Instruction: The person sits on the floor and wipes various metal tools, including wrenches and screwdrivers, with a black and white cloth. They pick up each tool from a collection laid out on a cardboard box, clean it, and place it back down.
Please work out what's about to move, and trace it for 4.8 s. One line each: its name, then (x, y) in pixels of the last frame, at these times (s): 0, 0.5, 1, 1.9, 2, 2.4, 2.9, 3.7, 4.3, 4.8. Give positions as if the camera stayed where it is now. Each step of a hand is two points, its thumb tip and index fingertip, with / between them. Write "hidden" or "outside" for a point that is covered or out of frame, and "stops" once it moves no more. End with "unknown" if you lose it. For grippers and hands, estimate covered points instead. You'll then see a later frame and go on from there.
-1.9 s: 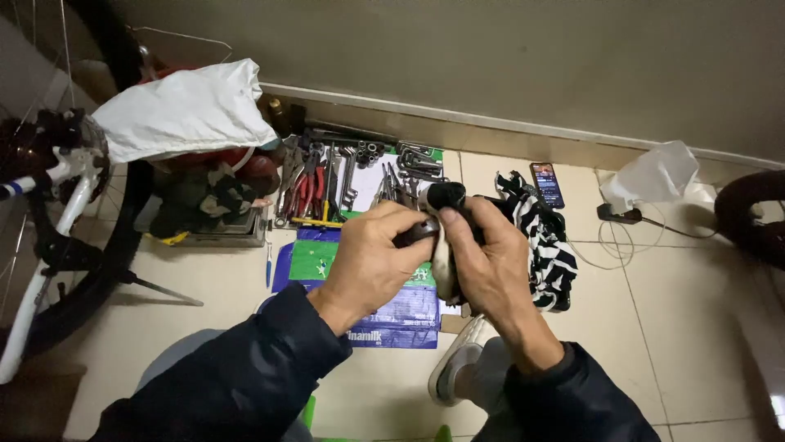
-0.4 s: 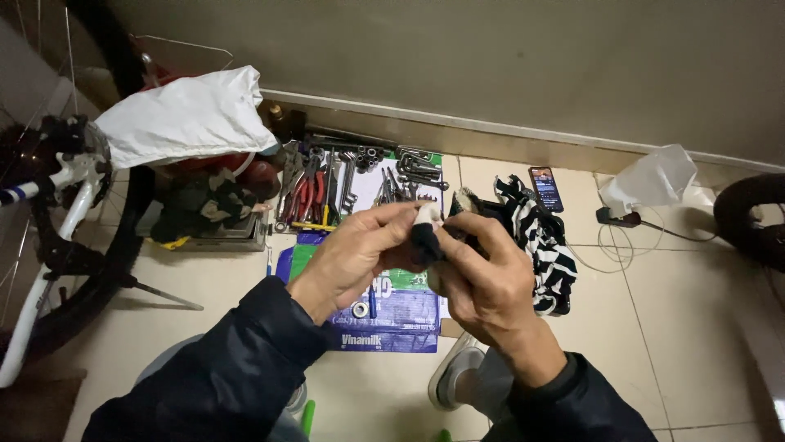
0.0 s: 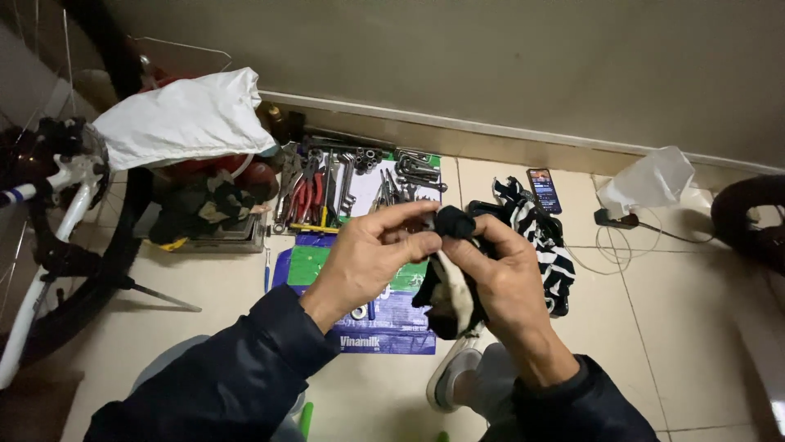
black and white wiping rag: (453, 273) (444, 248) (440, 239) (441, 237) (436, 241) (456, 237) (430, 242) (461, 243) (444, 236) (440, 239)
dark round metal ring part: (426, 230) (413, 235) (421, 236) (421, 232) (420, 234) (439, 227) (409, 243) (434, 229) (425, 229) (420, 227)
left hand: (437, 245)/(434, 207) (403, 190)/(429, 223) (423, 208)/(436, 212) (440, 225)/(441, 213) (436, 216)/(435, 202) (437, 216)/(439, 207) (410, 199)/(429, 220) (430, 202)/(430, 211) (416, 211)/(425, 200) (423, 232)/(432, 217)
right hand: (440, 250)/(444, 248) (442, 241)/(445, 219) (443, 223)/(440, 210) (450, 216)/(444, 208) (440, 228)/(438, 217) (468, 212)/(466, 200) (432, 237)/(428, 220) (476, 207)/(470, 200) (443, 219)/(446, 205) (446, 220)/(442, 209)

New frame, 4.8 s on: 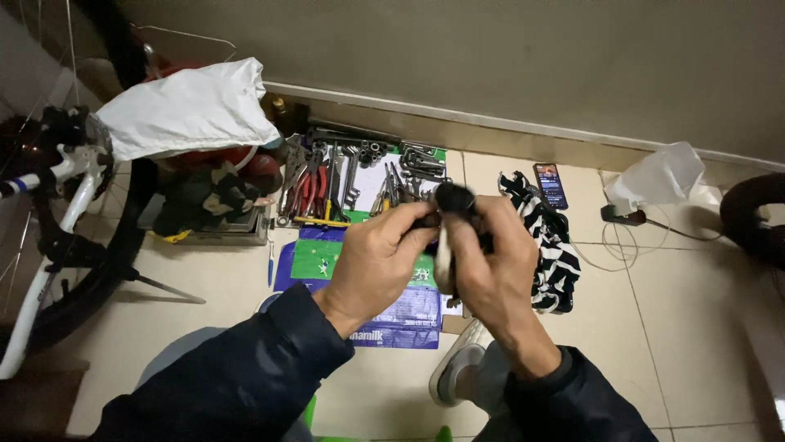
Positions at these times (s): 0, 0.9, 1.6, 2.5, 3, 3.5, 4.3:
black and white wiping rag: (448, 236) (458, 257) (463, 240) (464, 267) (449, 257) (442, 249) (451, 244)
dark round metal ring part: (427, 223) (432, 228) (424, 215) (436, 247) (429, 242) (421, 236) (431, 214)
left hand: (430, 228)/(440, 213) (432, 233)/(436, 215) (406, 196)/(426, 203) (431, 224)/(436, 244) (430, 219)/(433, 237) (421, 208)/(427, 227) (418, 207)/(425, 198)
right hand: (454, 216)/(451, 205) (455, 212)/(449, 211) (466, 222)/(465, 201) (455, 214)/(446, 219) (456, 220)/(436, 222) (444, 226)/(439, 207) (451, 214)/(442, 207)

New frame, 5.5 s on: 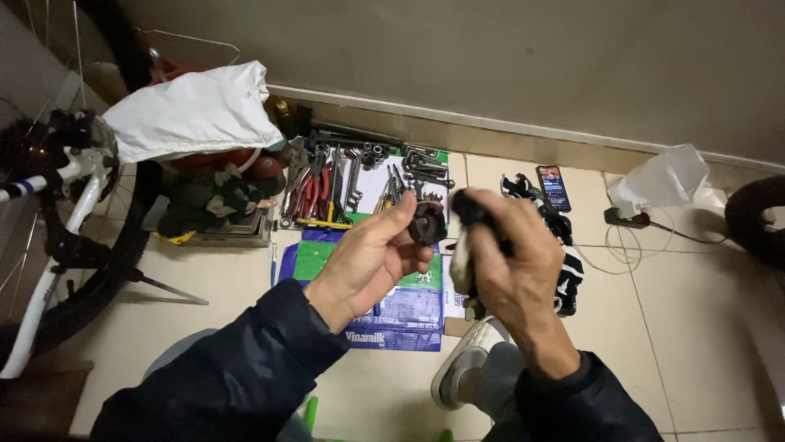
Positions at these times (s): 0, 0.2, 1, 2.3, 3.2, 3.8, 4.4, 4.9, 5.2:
black and white wiping rag: (466, 243) (440, 249) (440, 254) (446, 249) (458, 257) (446, 257) (447, 268) (446, 266) (456, 261)
dark round metal ring part: (427, 223) (418, 236) (418, 246) (420, 231) (429, 228) (431, 230) (435, 235) (438, 233) (448, 231)
left hand: (405, 196)/(432, 212) (410, 195)/(438, 210) (424, 202)/(441, 226) (414, 194)/(432, 224) (418, 201)/(431, 206) (440, 222)/(434, 201) (457, 255)/(442, 216) stops
right hand: (476, 224)/(469, 192) (444, 254)/(431, 224) (457, 257)/(437, 234) (456, 245)/(442, 221) (448, 245)/(453, 219) (458, 229)/(452, 209) (452, 239)/(440, 215) (462, 233)/(449, 217) (470, 213)/(447, 213)

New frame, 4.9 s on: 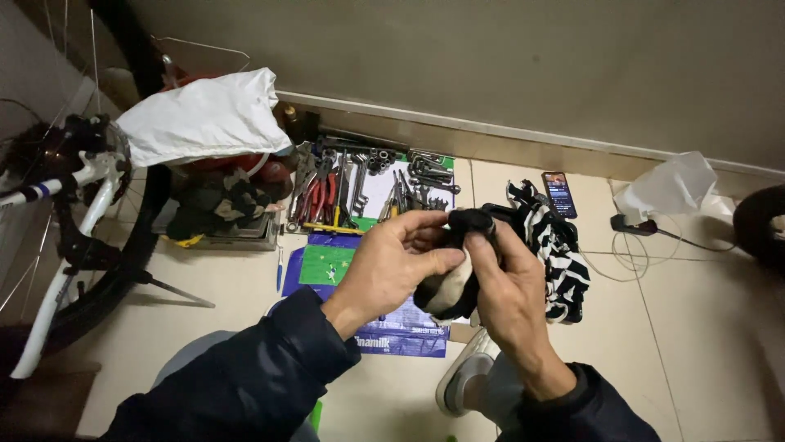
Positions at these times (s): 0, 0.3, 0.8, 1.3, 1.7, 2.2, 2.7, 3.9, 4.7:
black and white wiping rag: (454, 270) (463, 265) (463, 274) (466, 253) (443, 257) (429, 241) (452, 264) (433, 247) (440, 260)
dark round metal ring part: (445, 237) (456, 235) (454, 232) (443, 228) (429, 225) (433, 220) (436, 214) hidden hidden
left hand: (463, 261)/(449, 220) (464, 263)/(449, 216) (464, 252)/(452, 213) (446, 228)/(450, 210) (439, 233)/(439, 214) (420, 236)/(433, 219) (441, 226)/(437, 204) (433, 235)/(434, 221) (441, 237)/(439, 214)
right hand: (470, 237)/(457, 221) (478, 217)/(455, 217) (475, 216)/(460, 212) (480, 221)/(464, 212) (455, 221)/(442, 213) (429, 238)/(422, 207) (485, 204)/(455, 215) (436, 240)/(431, 202) (444, 239)/(437, 207)

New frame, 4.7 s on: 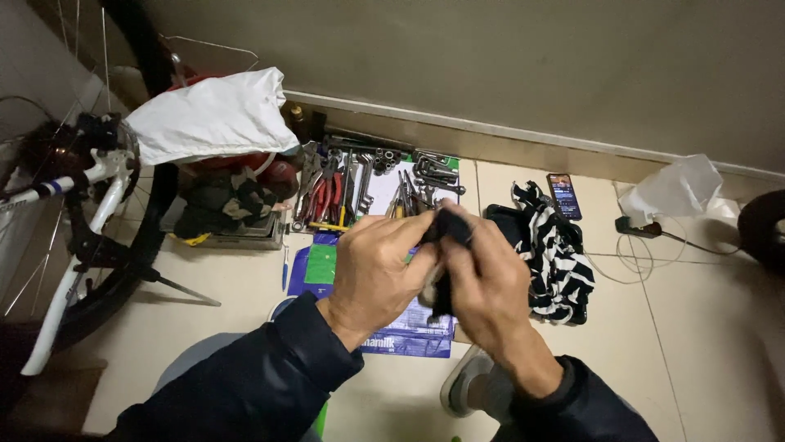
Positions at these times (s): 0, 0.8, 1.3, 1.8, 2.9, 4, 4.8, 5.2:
black and white wiping rag: (442, 260) (445, 281) (442, 276) (457, 263) (465, 281) (462, 276) (450, 256) (474, 314)
dark round metal ring part: hidden (434, 231) (434, 232) (433, 217) (445, 237) (443, 234) (438, 248) (447, 244)
left hand: (442, 237)/(440, 214) (443, 243)/(437, 226) (446, 239)/(443, 216) (421, 204)/(432, 206) (444, 237)/(446, 229) (450, 255)/(448, 210) (445, 234)/(450, 230) (452, 260)/(462, 219)
right hand: (445, 239)/(439, 207) (467, 226)/(445, 226) (459, 237)/(435, 236) (468, 232)/(460, 202) (455, 256)/(455, 242) (460, 257)/(451, 242) (465, 249)/(450, 238) (469, 260)/(453, 244)

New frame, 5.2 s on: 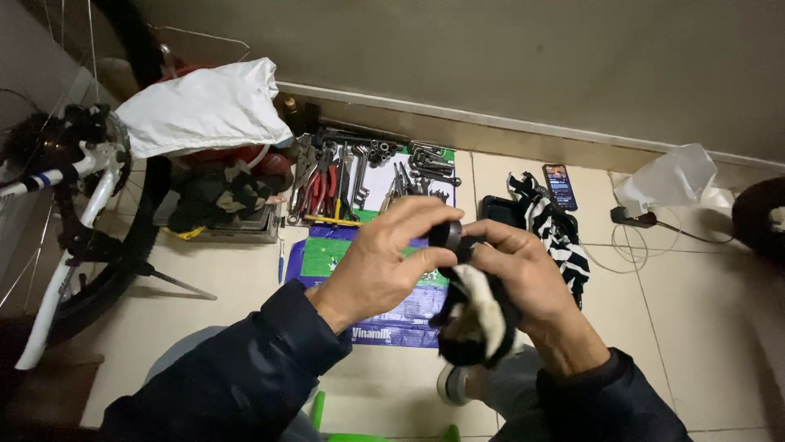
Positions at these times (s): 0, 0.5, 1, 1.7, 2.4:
black and white wiping rag: (475, 307) (459, 262) (470, 299) (463, 272) (477, 308)
dark round metal ring part: (446, 237) (433, 235) (436, 240) (431, 229) (451, 228)
left hand: (452, 253)/(462, 211) (426, 201)/(441, 236) (450, 231)/(440, 214) (421, 190)/(441, 232) (463, 251)/(456, 210)

